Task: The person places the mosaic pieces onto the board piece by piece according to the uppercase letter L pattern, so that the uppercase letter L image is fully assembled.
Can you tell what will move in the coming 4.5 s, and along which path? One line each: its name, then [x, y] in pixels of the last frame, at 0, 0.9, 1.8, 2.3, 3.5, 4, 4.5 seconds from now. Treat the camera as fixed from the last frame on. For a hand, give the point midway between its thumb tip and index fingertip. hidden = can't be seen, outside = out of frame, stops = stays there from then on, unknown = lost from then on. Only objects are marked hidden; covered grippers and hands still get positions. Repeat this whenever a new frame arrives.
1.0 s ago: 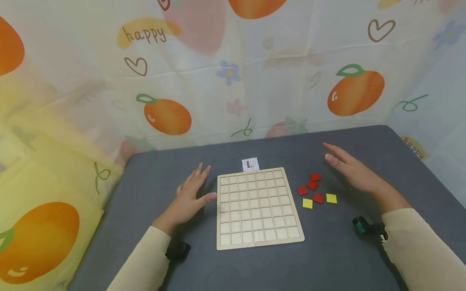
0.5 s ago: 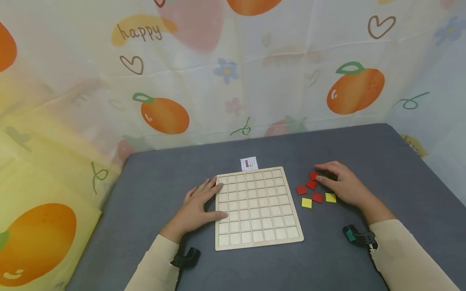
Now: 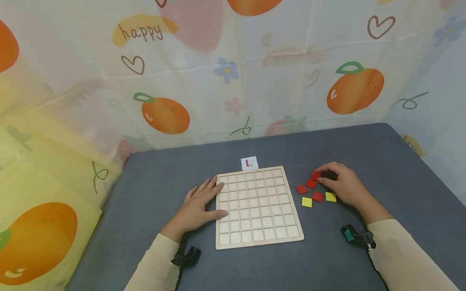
red square mosaic tile: [316, 175] [303, 174] [252, 176] [242, 183] stops
right hand: [311, 176] [298, 174] [248, 174] [238, 181] [235, 172] [247, 162] [274, 159]

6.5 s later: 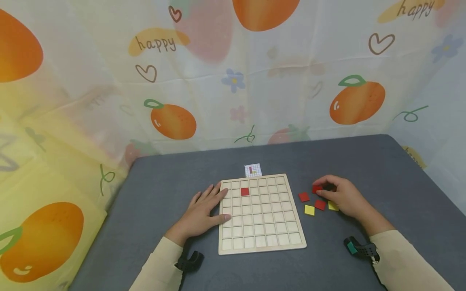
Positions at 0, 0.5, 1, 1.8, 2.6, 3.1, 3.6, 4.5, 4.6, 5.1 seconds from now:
red square mosaic tile: [317, 188] [317, 186] [311, 187] [286, 196] [255, 187] [247, 192] [245, 200] stops
right hand: [309, 188] [310, 185] [304, 185] [280, 196] [251, 186] [243, 190] [241, 196] [239, 195] [240, 192] [256, 175]

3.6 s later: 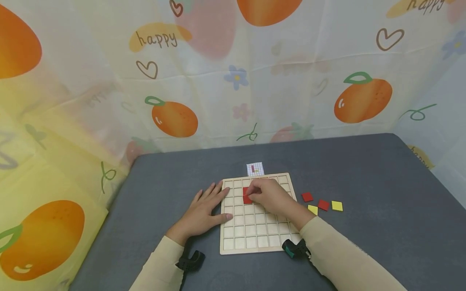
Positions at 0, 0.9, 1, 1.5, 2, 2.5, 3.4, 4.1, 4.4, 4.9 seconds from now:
red square mosaic tile: [307, 196] [307, 196] [307, 196] [307, 196] [307, 196] [307, 196] [308, 196] [308, 192] [308, 189] [297, 191]
right hand: [243, 196] [241, 194] [242, 191] [259, 174] [282, 171] [307, 166] [301, 192] [302, 192] [304, 188] [292, 190]

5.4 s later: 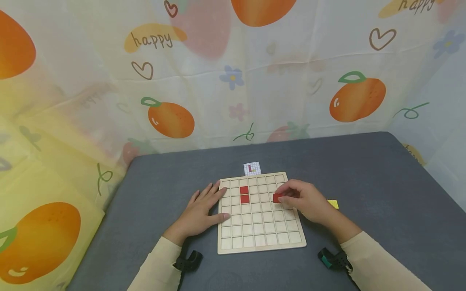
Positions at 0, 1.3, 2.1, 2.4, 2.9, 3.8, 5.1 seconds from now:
red square mosaic tile: [277, 197] [246, 208] stops
right hand: [273, 196] [241, 206] [240, 208] [239, 200] [253, 180] [307, 169] [312, 202]

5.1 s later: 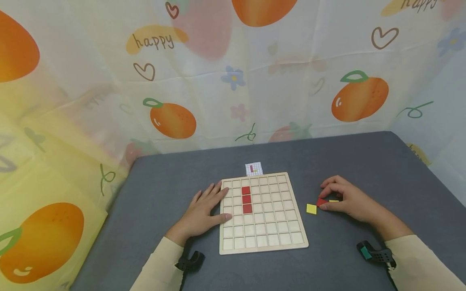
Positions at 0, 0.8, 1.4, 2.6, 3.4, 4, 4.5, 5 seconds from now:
red square mosaic tile: [322, 203] [322, 194] [314, 195] [263, 214] [248, 219] stops
right hand: [314, 202] [316, 194] [308, 193] [259, 213] [244, 216] [243, 219] [249, 202] [282, 186]

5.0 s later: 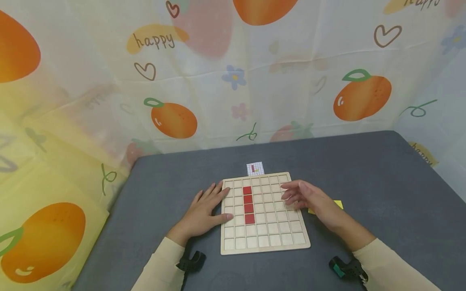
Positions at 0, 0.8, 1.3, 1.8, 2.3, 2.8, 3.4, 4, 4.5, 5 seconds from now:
yellow square mosaic tile: [311, 211] [311, 211] [311, 211] [314, 205] [310, 198] [300, 201] [277, 209] [261, 218] stops
right hand: [284, 185] [310, 182] [304, 204] [305, 204] [304, 195] [295, 198] [272, 207] [255, 215] stops

